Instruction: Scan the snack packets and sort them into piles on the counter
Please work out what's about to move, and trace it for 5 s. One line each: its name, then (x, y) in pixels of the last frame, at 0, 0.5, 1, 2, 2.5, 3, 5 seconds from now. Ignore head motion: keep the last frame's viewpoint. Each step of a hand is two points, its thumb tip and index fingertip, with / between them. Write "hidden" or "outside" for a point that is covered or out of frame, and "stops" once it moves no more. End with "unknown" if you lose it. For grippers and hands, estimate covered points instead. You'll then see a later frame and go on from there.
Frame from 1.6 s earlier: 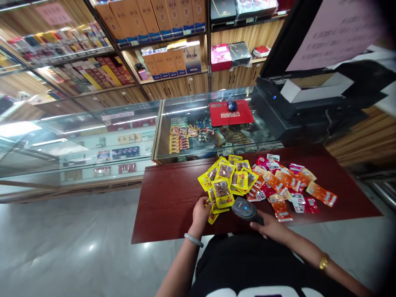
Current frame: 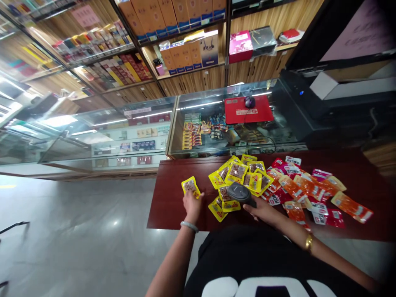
yellow snack packet: (227, 199) (219, 190) (208, 188) (190, 186) hidden hidden hidden
yellow snack packet: (218, 210) (218, 210) (218, 210) (206, 194) (196, 176) (196, 176) hidden
yellow snack packet: hidden hidden hidden (217, 178) (217, 177) hidden (200, 174)
left hand: (204, 194)/(198, 191) (219, 191)/(214, 190) unknown

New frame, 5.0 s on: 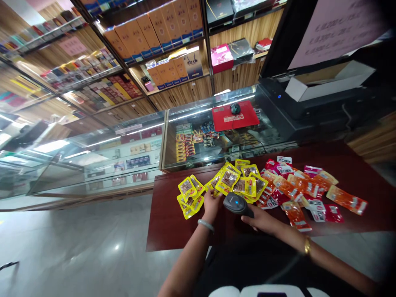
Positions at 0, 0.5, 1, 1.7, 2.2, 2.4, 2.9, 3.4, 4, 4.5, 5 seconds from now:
handheld barcode scanner: (236, 205) (243, 198) (236, 199) (242, 200) (238, 201) (241, 202) (248, 202) (246, 203) (244, 205) (243, 202) (229, 207)
yellow snack packet: (214, 186) (218, 186) (200, 183) (176, 180) stops
yellow snack packet: hidden hidden (216, 188) (217, 188) (201, 187) (195, 186) (190, 186) (190, 186) hidden hidden hidden
yellow snack packet: (228, 178) (228, 178) (228, 178) (228, 178) (228, 178) (228, 178) (227, 173) (214, 193) (190, 184) stops
yellow snack packet: hidden hidden hidden hidden hidden hidden hidden (225, 173) (225, 172) (217, 178) hidden
right hand: (241, 217)/(234, 207) (246, 210)/(243, 203) (240, 212)/(238, 207) (245, 212)/(240, 202) (242, 214)/(237, 207) (245, 214)/(241, 207) (252, 215)/(246, 204) unknown

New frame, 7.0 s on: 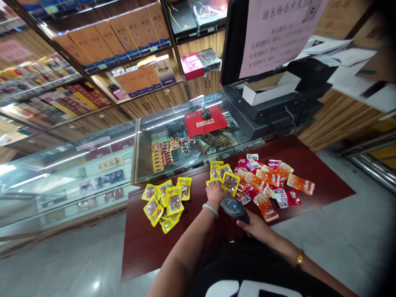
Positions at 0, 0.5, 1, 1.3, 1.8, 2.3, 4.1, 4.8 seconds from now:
handheld barcode scanner: hidden (234, 197) (224, 206) (231, 203) (230, 203) (230, 201) (218, 207) (228, 206)
yellow snack packet: (215, 185) (212, 191) (178, 198) (187, 204) stops
yellow snack packet: hidden hidden (215, 189) (215, 187) (211, 195) (206, 204) (165, 208) (165, 209)
left hand: (228, 190)/(220, 185) (212, 195)/(206, 196) (189, 203)/(183, 201) (219, 198)/(211, 198) unknown

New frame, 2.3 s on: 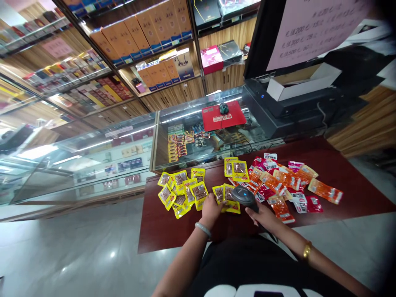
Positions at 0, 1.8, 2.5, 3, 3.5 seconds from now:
handheld barcode scanner: (244, 196) (231, 200) (241, 201) (234, 199) (229, 199)
yellow snack packet: (219, 196) (180, 195) stops
yellow snack packet: (231, 200) (231, 200) (225, 198) (211, 199) (206, 198)
left hand: (224, 202)/(217, 199) (183, 200)/(173, 205) (223, 200)/(221, 199) (210, 201)/(208, 199) (204, 201)/(203, 200)
right hand: (245, 207)/(247, 207) (233, 212)/(234, 209) (242, 211)/(244, 209) (236, 211)/(236, 207) (233, 210)/(231, 207)

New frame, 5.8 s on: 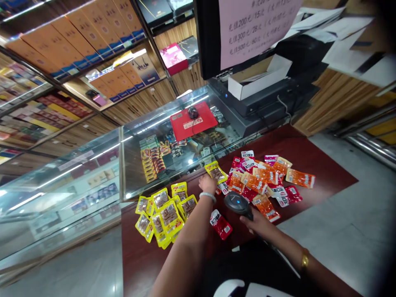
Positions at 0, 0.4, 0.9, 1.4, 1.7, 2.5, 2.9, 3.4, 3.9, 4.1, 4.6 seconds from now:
handheld barcode scanner: (237, 205) (230, 200) (206, 219) (209, 223) (229, 217) (226, 213) (228, 208) (237, 208) (218, 207) (220, 209) (245, 212)
yellow snack packet: (216, 172) (206, 185) (193, 196) (175, 200) (165, 202) stops
red snack packet: (220, 224) (220, 224) (220, 224) (220, 224) (220, 224) (200, 203) (192, 194) (189, 193) stops
orange snack packet: hidden (220, 184) (220, 184) (220, 184) (220, 184) (220, 184) (220, 184) (219, 185) (203, 196) (197, 198) (198, 197)
red snack packet: hidden hidden hidden hidden hidden hidden (213, 196) (213, 196) (213, 196) (213, 196) (222, 193)
left hand: (219, 178)/(211, 177) (206, 192)/(202, 191) (187, 207)/(187, 203) unknown
right hand: (238, 216)/(238, 211) (232, 213)/(232, 208) (208, 236)/(209, 223) (211, 243)/(213, 229) (230, 231)/(233, 223) (229, 228)/(230, 219) (230, 221)/(232, 213) (238, 220)/(238, 212) (220, 220)/(220, 213) (222, 223)/(222, 213) (245, 224)/(244, 217)

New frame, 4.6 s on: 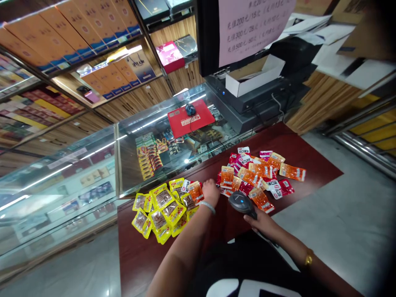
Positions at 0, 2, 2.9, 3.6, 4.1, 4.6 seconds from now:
handheld barcode scanner: (241, 204) (222, 193) (242, 198) (227, 203) (221, 215) (227, 203)
red snack packet: (220, 186) (188, 192) stops
orange snack packet: (226, 177) (206, 189) (202, 186) hidden hidden hidden
orange snack packet: hidden (226, 180) (223, 189) (202, 183) stops
left hand: (220, 189)/(215, 184) (210, 196)/(206, 194) (221, 196)/(216, 192) (191, 210)/(193, 198) unknown
right hand: (242, 215)/(240, 209) (224, 205)/(225, 202) (243, 208)/(244, 207) (228, 217)/(231, 214) (220, 230)/(224, 224) (228, 219)/(232, 214)

